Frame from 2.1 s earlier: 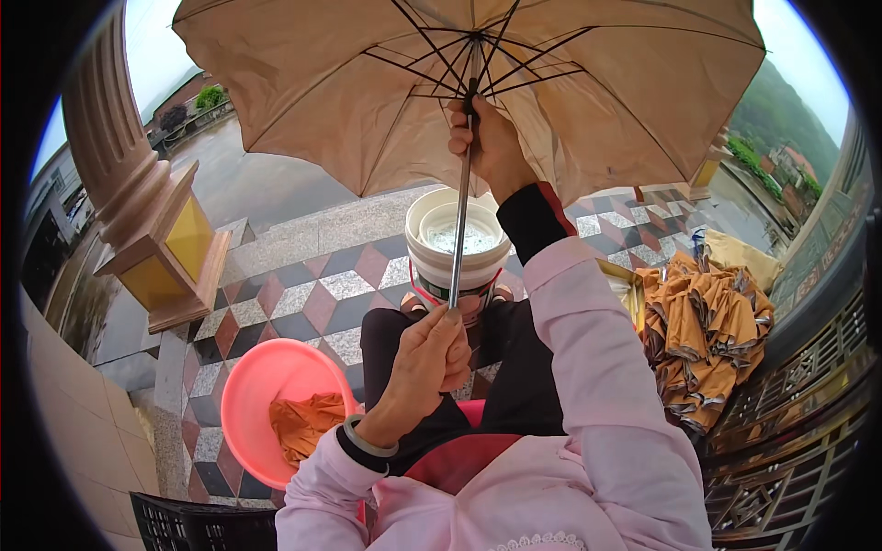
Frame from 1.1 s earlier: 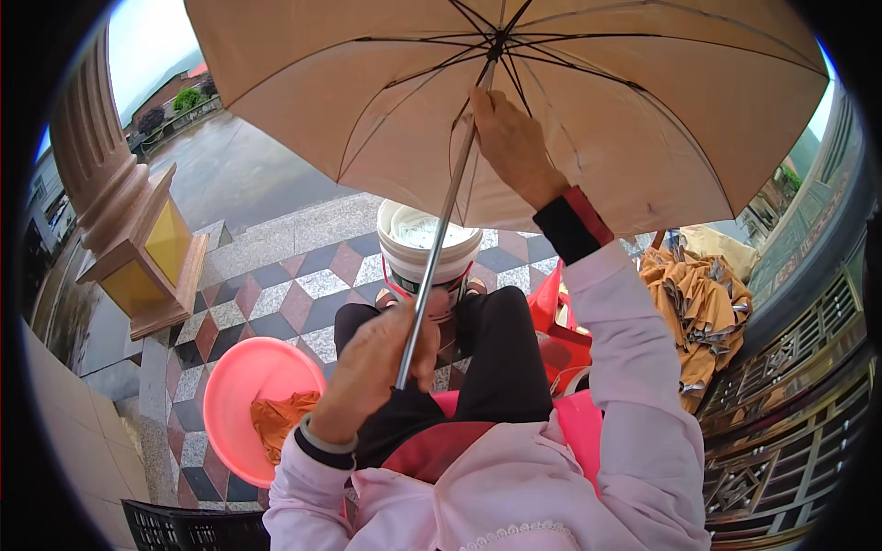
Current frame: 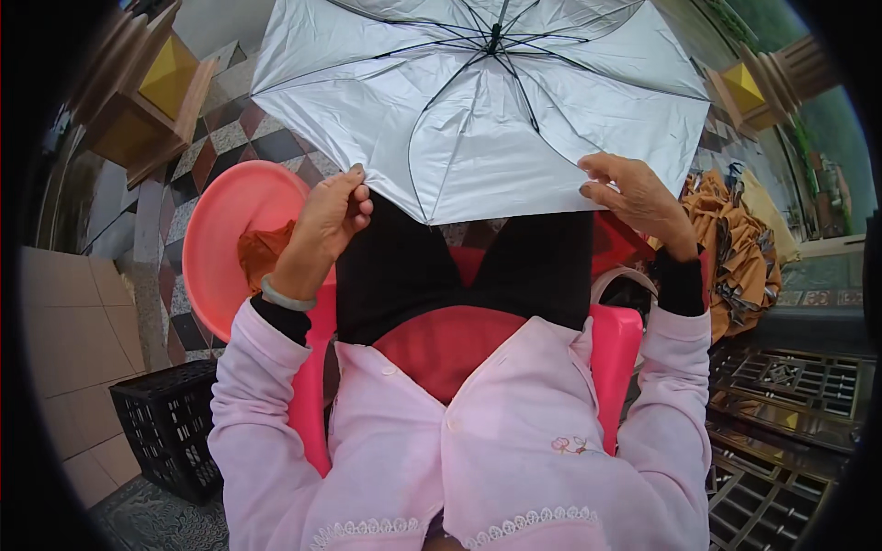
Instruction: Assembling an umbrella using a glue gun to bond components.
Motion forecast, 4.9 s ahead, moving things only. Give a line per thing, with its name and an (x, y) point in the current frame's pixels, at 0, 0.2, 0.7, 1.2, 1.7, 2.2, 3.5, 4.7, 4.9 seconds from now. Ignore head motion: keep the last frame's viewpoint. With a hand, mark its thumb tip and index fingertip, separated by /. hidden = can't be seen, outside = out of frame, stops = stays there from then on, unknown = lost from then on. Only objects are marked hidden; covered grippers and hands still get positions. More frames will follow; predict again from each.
orange umbrella with silver lining: (493, 69) (513, 76) (550, 113) (551, 83) (544, 70) (546, 59) (540, 63) (528, 67) (533, 69)
left hand: (360, 166)/(356, 180) (341, 152)/(337, 166) (426, 101)/(412, 82) (515, 100)/(502, 96) (522, 95)/(515, 104) (522, 93)/(519, 99) (516, 95)/(515, 97) (481, 119)/(467, 120) (483, 122)/(469, 123)
right hand: (586, 192)/(582, 167) (639, 216)/(638, 188) (596, 242)/(596, 240) (516, 280)/(520, 276) (553, 83)/(547, 84) (545, 67)/(540, 68) (535, 74)/(533, 73) (686, 233)/(682, 237) (657, 218)/(656, 223)

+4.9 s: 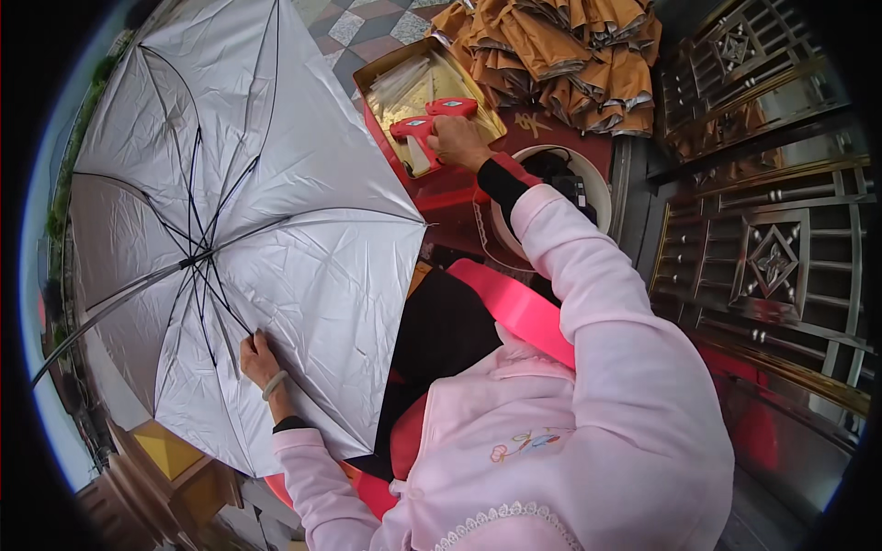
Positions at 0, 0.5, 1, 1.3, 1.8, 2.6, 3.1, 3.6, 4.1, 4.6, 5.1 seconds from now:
orange umbrella with silver lining: (214, 252) (209, 256) (205, 256) (207, 252) (219, 282) (252, 322) (284, 329) (267, 299) (259, 260) (251, 269) (258, 273)
red glue gun with white trigger: (418, 132) (366, 93) (247, 19) (186, 74) (270, 29) (349, 218) (367, 268) (386, 235) (394, 244) (393, 199) (379, 164)
left hand: (255, 332)/(255, 339) (261, 333)/(260, 338) (274, 323)/(267, 326) (266, 334)/(263, 334) (223, 400)/(213, 388) (361, 301)/(353, 290) (376, 311)/(369, 313) (319, 322)/(301, 315) (302, 316)/(292, 319) (298, 319)/(288, 319) (299, 310)/(292, 315)
right hand: (430, 133)/(441, 130) (420, 136)/(436, 128) (276, 35)/(287, 31) (197, 90)/(215, 77) (278, 49)/(286, 34) (371, 216)/(356, 188) (392, 268)/(381, 239) (414, 241)/(402, 213) (421, 248)/(412, 225) (423, 203)/(413, 177) (413, 164)/(411, 139)

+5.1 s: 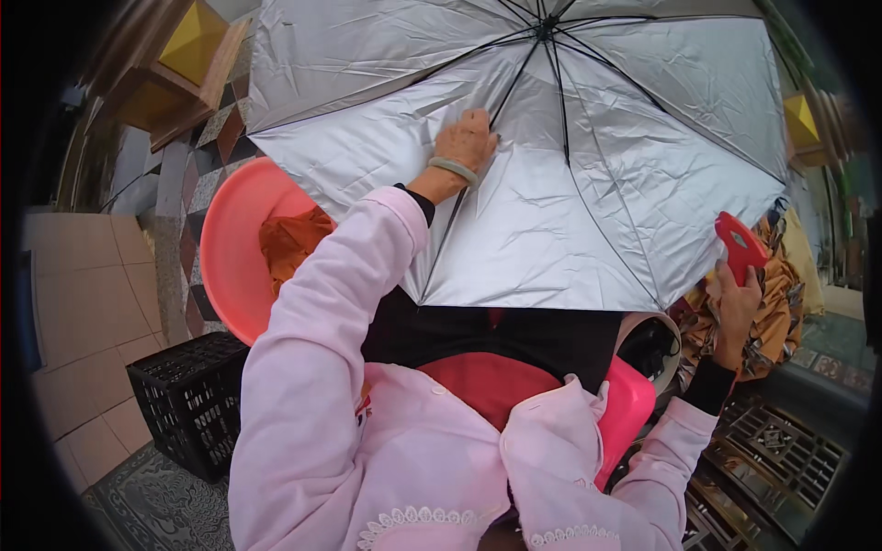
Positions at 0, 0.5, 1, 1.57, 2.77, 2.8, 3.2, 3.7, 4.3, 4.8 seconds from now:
orange umbrella with silver lining: (537, 83) (543, 73) (533, 93) (508, 115) (490, 171) (490, 171) (491, 171) (493, 159) (499, 153) (499, 123)
red glue gun with white trigger: (740, 247) (579, 110) (594, 109) (561, 118) (555, 122) (555, 122) (553, 122) (553, 107) (602, 158) (588, 131)
left hand: (495, 135)/(483, 127) (501, 132)/(491, 126) (496, 128)/(487, 121) (509, 102)/(503, 97) (504, 102)/(503, 99) (505, 102)/(504, 99) (506, 102)/(506, 100) (509, 101)/(509, 97) (469, 95)/(466, 82) (487, 103)/(487, 88)
right hand: (723, 263)/(729, 254) (563, 101)/(561, 102) (578, 111)/(570, 108) (542, 118)/(533, 118) (547, 116)/(531, 114) (546, 117)/(531, 114) (540, 119)/(527, 117) (537, 110)/(527, 112) (593, 157)/(584, 153) (572, 137)/(564, 134)

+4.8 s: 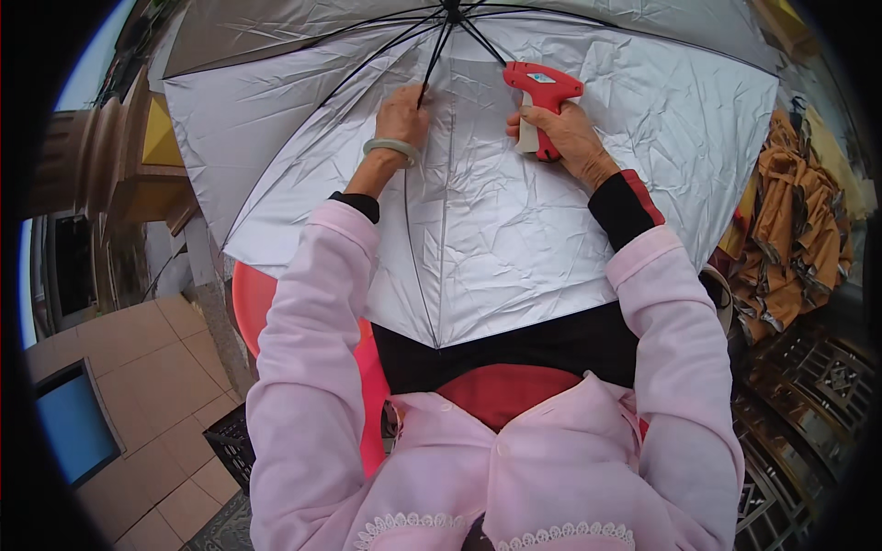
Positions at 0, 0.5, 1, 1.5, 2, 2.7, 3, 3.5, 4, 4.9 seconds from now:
orange umbrella with silver lining: (452, 117) (459, 125) (465, 163) (466, 167) (472, 167) (462, 140) (481, 129) (487, 147) (501, 163) (508, 170)
red glue gun with white trigger: (543, 94) (504, 94) (505, 93) (505, 92) (506, 90) (511, 89) (583, 76) (543, 89) (549, 100) (546, 100)
left hand: (430, 103)/(426, 86) (446, 94)/(442, 88) (450, 92)/(450, 88) (451, 90)/(453, 86) (454, 90)/(456, 87) (452, 96)/(452, 90) (442, 100)/(438, 93) (481, 88)/(473, 82) (496, 96)/(491, 90) (491, 99)/(495, 95)
right hand: (524, 108)/(520, 105) (483, 101)/(479, 104) (489, 94)/(475, 97) (488, 94)/(473, 98) (487, 92)/(474, 96) (498, 103)/(488, 106) (566, 89)/(548, 92) (521, 96)/(511, 100) (533, 106)/(521, 108) (532, 102)/(515, 102)

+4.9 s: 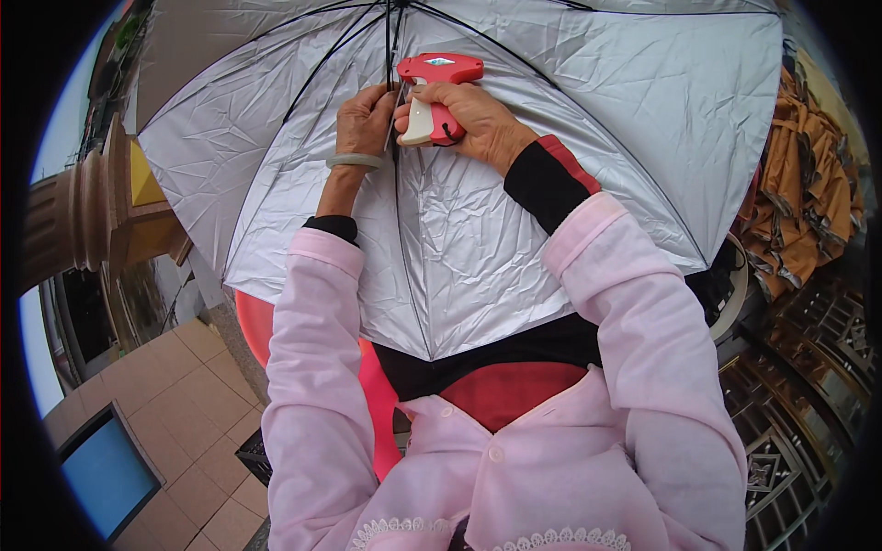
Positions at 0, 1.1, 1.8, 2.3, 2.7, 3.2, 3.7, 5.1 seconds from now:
orange umbrella with silver lining: (427, 163) (407, 139) (412, 118) (407, 145) (416, 162) (425, 163) (419, 167) (415, 168)
red glue gun with white trigger: (438, 81) (481, 91) (468, 71) (444, 83) (438, 87) stops
left hand: (392, 94)/(398, 89) (352, 113)/(346, 109) (379, 98)/(379, 94) (384, 93)/(383, 88) (386, 91)/(386, 88) (388, 90)/(391, 89) (389, 91)/(391, 91) (391, 97)/(394, 98)
right hand: (420, 89)/(407, 93) (464, 102)/(457, 103) (452, 89)/(452, 87) (419, 96)/(419, 97) (416, 95)/(409, 99) stops

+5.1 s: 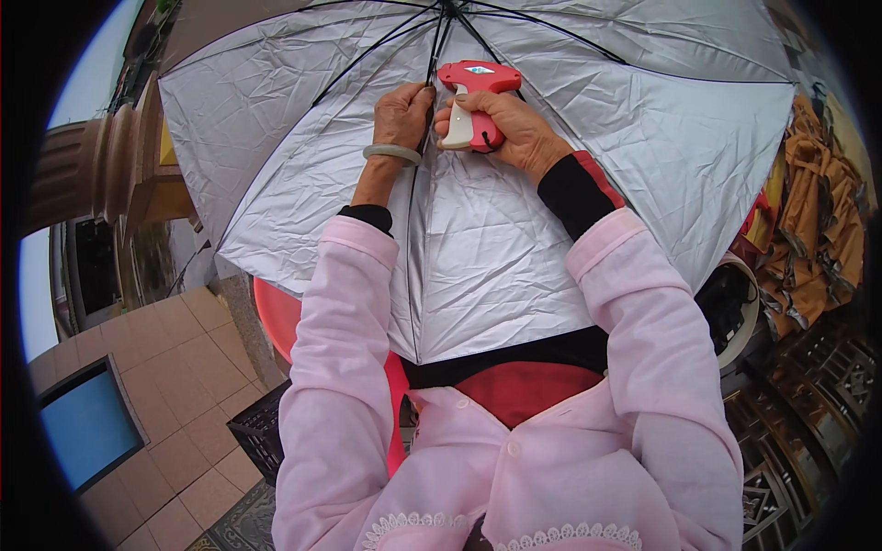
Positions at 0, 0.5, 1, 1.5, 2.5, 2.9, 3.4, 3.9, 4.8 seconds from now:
orange umbrella with silver lining: (448, 165) (445, 153) (459, 119) (457, 132) (473, 157) (468, 160) (458, 155) (447, 109) (433, 96)
red glue gun with white trigger: (477, 88) (473, 79) (537, 63) (499, 75) (498, 78) (495, 80) (483, 72) (517, 64) (507, 126)
left hand: (432, 92)/(434, 93) (432, 88)/(436, 87) (422, 95)/(422, 91) (438, 78)/(432, 73) (448, 83)/(449, 84) (446, 85)/(449, 84) (442, 84)/(447, 83) (430, 87)/(426, 78) (494, 175)/(494, 170)
right hand: (462, 96)/(449, 98) (456, 93)/(448, 96) (520, 77)/(510, 81) (476, 87)/(473, 89) (480, 87)/(467, 89) (477, 91)/(465, 93) (464, 84)/(458, 89) (504, 81)/(486, 84) (512, 160)/(511, 153)

